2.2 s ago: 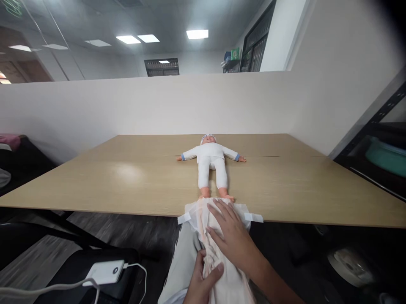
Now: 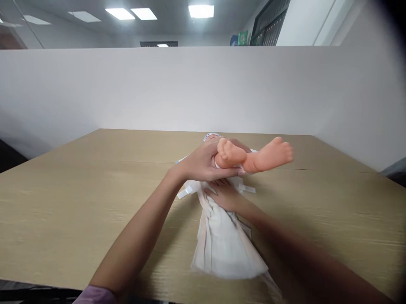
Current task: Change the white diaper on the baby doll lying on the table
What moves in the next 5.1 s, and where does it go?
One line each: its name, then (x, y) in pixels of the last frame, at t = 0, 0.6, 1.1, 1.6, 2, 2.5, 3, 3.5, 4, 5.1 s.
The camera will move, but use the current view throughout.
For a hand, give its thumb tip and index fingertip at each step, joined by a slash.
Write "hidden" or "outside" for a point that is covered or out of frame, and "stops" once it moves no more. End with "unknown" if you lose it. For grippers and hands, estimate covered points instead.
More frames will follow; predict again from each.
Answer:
baby doll in white outfit: (217, 159) (212, 162) (220, 174) stops
white diaper: (222, 224) (225, 230) (228, 238) (228, 238) (228, 238) (227, 232) (226, 189) (221, 183) (225, 186) (221, 188)
left hand: (246, 175)/(250, 161) (242, 186)/(251, 172) (238, 221)/(246, 201) (193, 242)/(206, 220) (189, 230)/(209, 221) (205, 235)/(208, 221) (213, 171)/(206, 175) (210, 159)/(206, 169) (238, 169)/(234, 166) (240, 185)/(234, 168)

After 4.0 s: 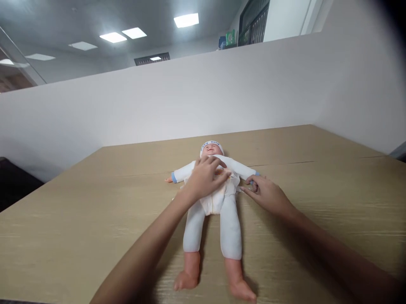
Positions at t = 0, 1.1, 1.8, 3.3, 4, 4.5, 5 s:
white diaper: (214, 193) (209, 195) (211, 194) (200, 198) (201, 199) (206, 198) (209, 194)
left hand: (228, 173)/(225, 170) (232, 188)/(226, 171) (216, 177)/(218, 166) (194, 165)/(197, 178) (190, 175)/(185, 175) (211, 219)/(200, 218) (209, 210)/(202, 213)
right hand: (244, 188)/(248, 187) (221, 174)/(227, 178) (232, 193)/(222, 177) (195, 177)/(202, 183) (203, 171)/(214, 178) (222, 213)/(228, 215) (221, 218)/(220, 211)

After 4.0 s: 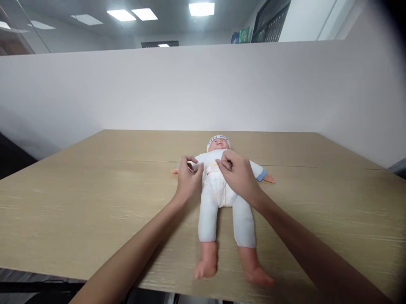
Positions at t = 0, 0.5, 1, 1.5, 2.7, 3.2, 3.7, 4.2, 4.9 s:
left hand: (203, 165)/(197, 164) (223, 208)/(212, 206) (220, 200)/(214, 203) (218, 200)/(216, 201) (219, 194)/(215, 195) (217, 188)/(213, 197) (216, 187)/(209, 197) (210, 186)/(205, 190) (202, 181)/(207, 175)
right hand: (220, 161)/(233, 168) (233, 204)/(238, 206) (231, 208)/(230, 203) (233, 207)/(228, 201) (232, 199)/(236, 204) (235, 198)/(241, 205) (236, 196)/(238, 201) (241, 191)/(245, 201) (238, 187)/(234, 170)

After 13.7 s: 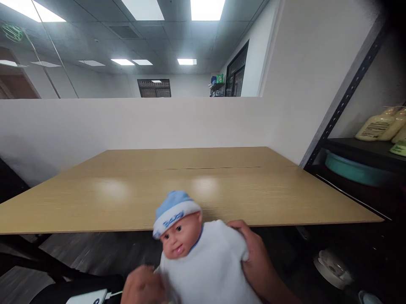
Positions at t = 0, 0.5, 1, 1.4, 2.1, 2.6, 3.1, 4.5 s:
baby doll in white outfit: (213, 283) (229, 248) (218, 221) (216, 212) (205, 174) (204, 167) stops
left hand: (174, 283)/(175, 254) (188, 241)/(195, 214) (185, 218)/(190, 202) (181, 207)/(181, 198) (184, 174)/(183, 170) (183, 168)/(180, 165) (183, 169)/(180, 165) (176, 166)/(175, 168)
right hand: (231, 249)/(225, 231) (240, 214)/(239, 207) (239, 210)/(235, 206) (246, 209)/(245, 207) (224, 175)/(227, 175) (225, 170)/(227, 165) (224, 169)/(226, 167) (235, 168)/(233, 169)

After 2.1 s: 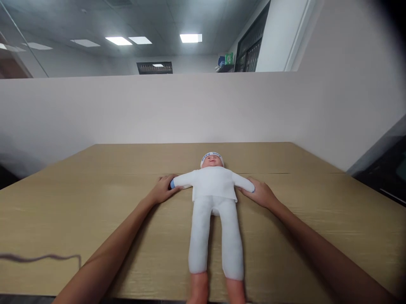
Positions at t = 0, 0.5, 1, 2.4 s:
baby doll in white outfit: (214, 192) (212, 178) stops
left hand: (182, 186)/(181, 179) (182, 176)/(178, 170) (181, 176)/(178, 170) (171, 172)/(172, 174)
right hand: (241, 188)/(244, 187) (241, 179)/(244, 172) (240, 178)/(242, 174) (255, 175)/(251, 176)

